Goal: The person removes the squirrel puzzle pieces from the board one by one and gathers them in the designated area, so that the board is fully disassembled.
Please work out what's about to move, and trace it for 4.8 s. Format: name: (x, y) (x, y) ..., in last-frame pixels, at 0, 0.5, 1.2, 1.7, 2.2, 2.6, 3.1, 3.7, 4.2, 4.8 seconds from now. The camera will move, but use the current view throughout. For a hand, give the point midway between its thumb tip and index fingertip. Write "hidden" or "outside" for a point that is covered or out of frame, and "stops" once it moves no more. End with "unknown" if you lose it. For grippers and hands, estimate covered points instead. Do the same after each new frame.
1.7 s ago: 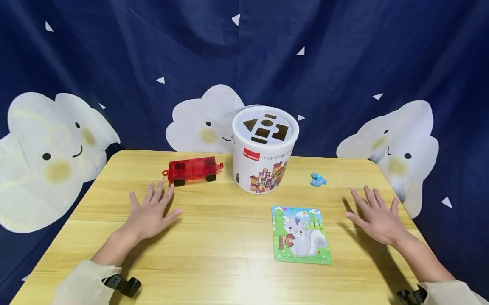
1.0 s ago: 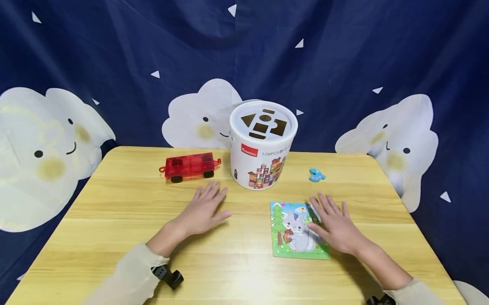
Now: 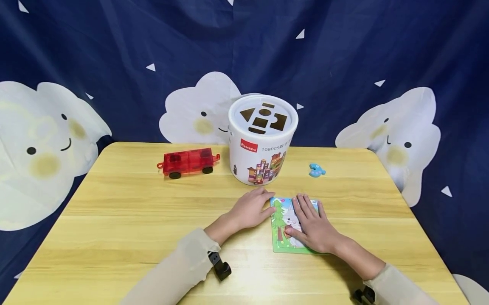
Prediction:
puzzle piece with green treetop: (280, 208) (280, 208) (280, 209) (280, 207) (280, 207) (280, 207) (278, 206) (246, 202) (204, 196) (169, 199)
left hand: (275, 202) (275, 203) (276, 205) (277, 203) (277, 202) (278, 202) (273, 199) (241, 194) (198, 188) (163, 192)

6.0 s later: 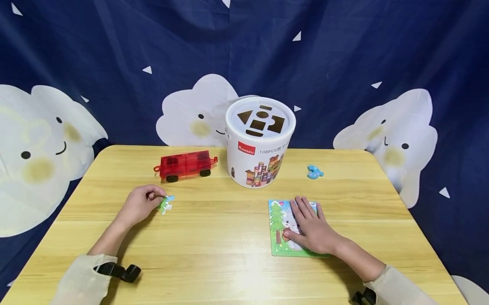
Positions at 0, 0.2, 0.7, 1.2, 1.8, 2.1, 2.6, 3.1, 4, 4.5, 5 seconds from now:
left hand: (160, 197) (166, 196) (202, 200) (248, 200) (283, 206) (285, 210) (285, 211) (285, 211) (285, 210) (286, 208) (270, 206)

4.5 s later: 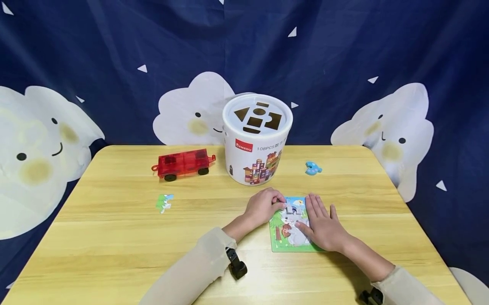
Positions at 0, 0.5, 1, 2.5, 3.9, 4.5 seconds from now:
puzzle piece with blue sky: (293, 204) (279, 203) (244, 201) (187, 200) stops
left hand: (284, 205) (269, 204) (232, 202) (174, 202) (287, 204) (302, 212)

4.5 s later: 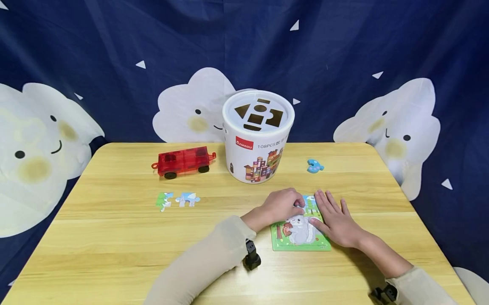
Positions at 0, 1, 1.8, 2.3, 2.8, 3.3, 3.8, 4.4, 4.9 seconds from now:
puzzle piece with small trees and sky: (309, 205) (310, 204) (308, 203) (286, 203) (245, 200) (214, 197) stops
left hand: (303, 211) (304, 211) (302, 208) (280, 207) (238, 205) (208, 201) (211, 201) (270, 210) (278, 219)

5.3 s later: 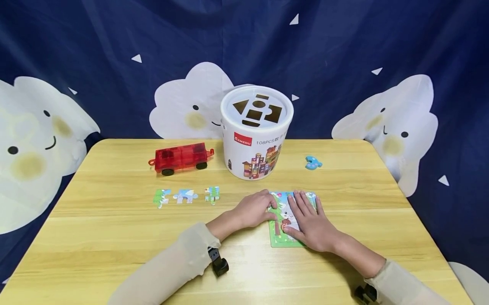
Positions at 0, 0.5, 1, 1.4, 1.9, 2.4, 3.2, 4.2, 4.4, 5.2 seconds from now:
puzzle piece with tree and acorn: (280, 218) (280, 218) (281, 217) (281, 216) (282, 216) (283, 209) (204, 215) (157, 221) stops
left hand: (275, 215) (276, 214) (276, 211) (276, 212) (278, 212) (277, 203) (196, 209) (148, 212) (156, 208) (270, 207)

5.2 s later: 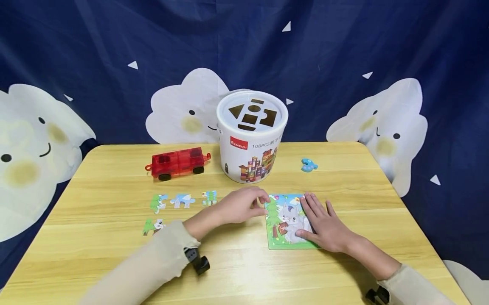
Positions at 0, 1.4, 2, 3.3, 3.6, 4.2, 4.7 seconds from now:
puzzle piece with squirrel face: (292, 219) (292, 219) (293, 218) (293, 215) (286, 209) (250, 212) (210, 215)
left hand: (267, 209) (286, 214) (287, 211) (286, 208) (279, 201) (244, 208) (202, 211)

